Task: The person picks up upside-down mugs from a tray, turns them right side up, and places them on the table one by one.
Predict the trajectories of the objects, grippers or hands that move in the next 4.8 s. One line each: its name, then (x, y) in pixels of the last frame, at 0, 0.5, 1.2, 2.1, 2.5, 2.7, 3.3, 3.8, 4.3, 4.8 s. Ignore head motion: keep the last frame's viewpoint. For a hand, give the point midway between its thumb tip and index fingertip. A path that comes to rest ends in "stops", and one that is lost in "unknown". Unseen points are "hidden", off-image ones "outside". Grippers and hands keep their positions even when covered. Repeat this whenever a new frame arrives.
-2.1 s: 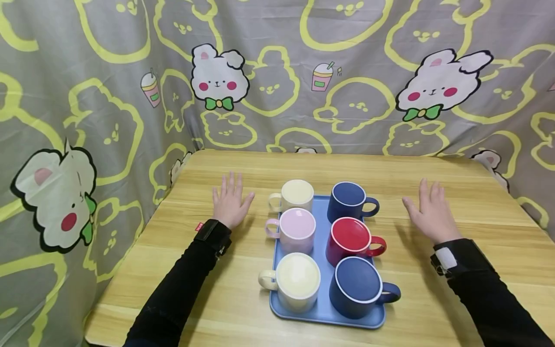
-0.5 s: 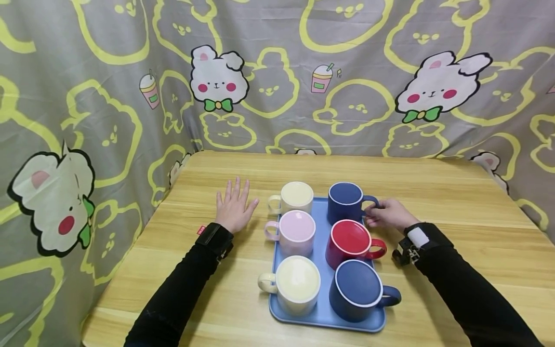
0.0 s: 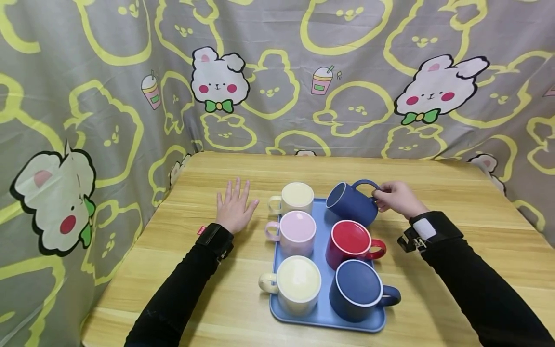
dark blue mug: (352, 203) (361, 189) (339, 195) (284, 161) (243, 172) (238, 176) stops
left hand: (258, 191) (261, 185) (346, 172) (264, 147) (238, 170) (236, 177) (235, 184) (234, 183) (226, 180) (244, 221)
right hand: (380, 195) (375, 174) (346, 174) (404, 179) (396, 208) (392, 214) (395, 216) (397, 218) (400, 218) (396, 230)

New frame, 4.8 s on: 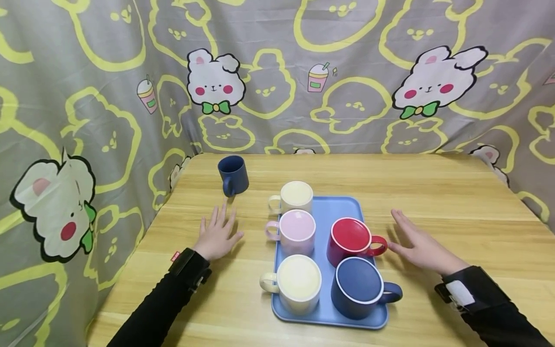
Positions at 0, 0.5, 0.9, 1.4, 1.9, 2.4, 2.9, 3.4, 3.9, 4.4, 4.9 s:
red mug: (350, 241) (350, 241) (351, 241) (353, 234) (369, 217) (350, 218) (343, 220) (323, 181) (271, 156) (267, 172) (267, 175)
right hand: (396, 226) (379, 255) (378, 256) (386, 231) (381, 206) (357, 203) (358, 203) (405, 188) (402, 232) stops

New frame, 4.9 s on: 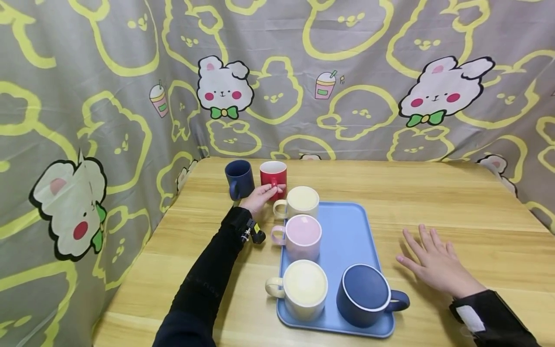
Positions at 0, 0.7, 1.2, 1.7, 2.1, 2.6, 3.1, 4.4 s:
dark blue mug: (364, 295) (364, 295) (364, 295) (364, 295) (364, 295) (364, 295) (364, 295) (371, 274)
left hand: (285, 192) (285, 194) (284, 194) (271, 194) (250, 229) (247, 229) unknown

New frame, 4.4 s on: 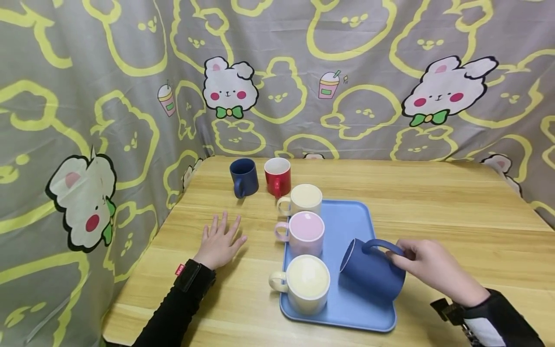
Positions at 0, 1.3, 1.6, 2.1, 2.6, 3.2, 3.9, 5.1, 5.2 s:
dark blue mug: (373, 270) (359, 261) (357, 257) (352, 201) (318, 154) (312, 168) (314, 174) stops
left hand: (248, 227) (364, 238) (366, 231) (337, 173) (321, 148) (321, 165) (325, 176) (319, 184) (315, 181)
right hand: (400, 261) (364, 247) (363, 240) (400, 207) (420, 244) stops

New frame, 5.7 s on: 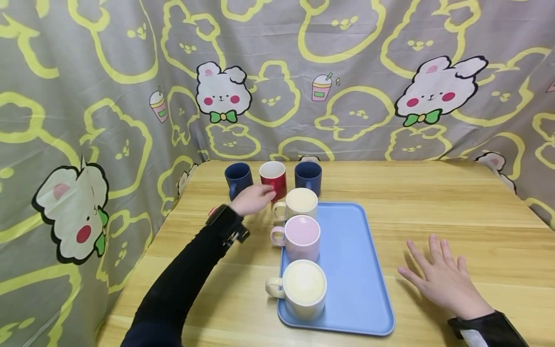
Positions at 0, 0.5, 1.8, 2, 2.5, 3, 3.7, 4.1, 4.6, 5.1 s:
cream mug: (301, 203) (301, 203) (301, 203) (301, 203) (307, 203) (312, 207) (318, 202) (323, 204) (341, 186) (344, 178)
left hand: (280, 192) (245, 229) (282, 220) (287, 219) (288, 213) (305, 197) (323, 180) (329, 181) (266, 207) (225, 239)
right hand: (412, 253) (408, 252) (408, 248) (409, 248) (409, 248) (404, 236) (326, 183) (337, 189) (366, 180) (357, 185)

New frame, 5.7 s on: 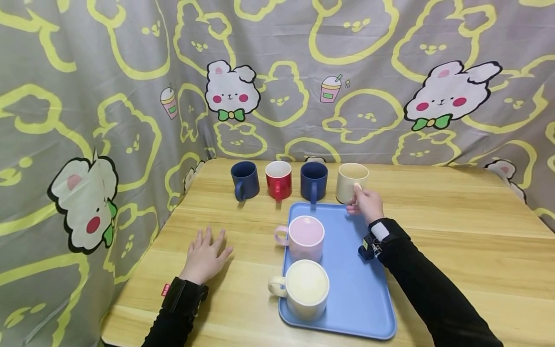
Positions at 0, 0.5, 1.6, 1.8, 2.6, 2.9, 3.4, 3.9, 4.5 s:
pink mug: (306, 238) (306, 238) (306, 238) (306, 238) (306, 238) (305, 238) (313, 241) (317, 234) (318, 237)
right hand: (361, 193) (358, 196) (321, 191) (301, 220) (309, 226) (312, 226) (319, 216) (320, 210) (330, 226)

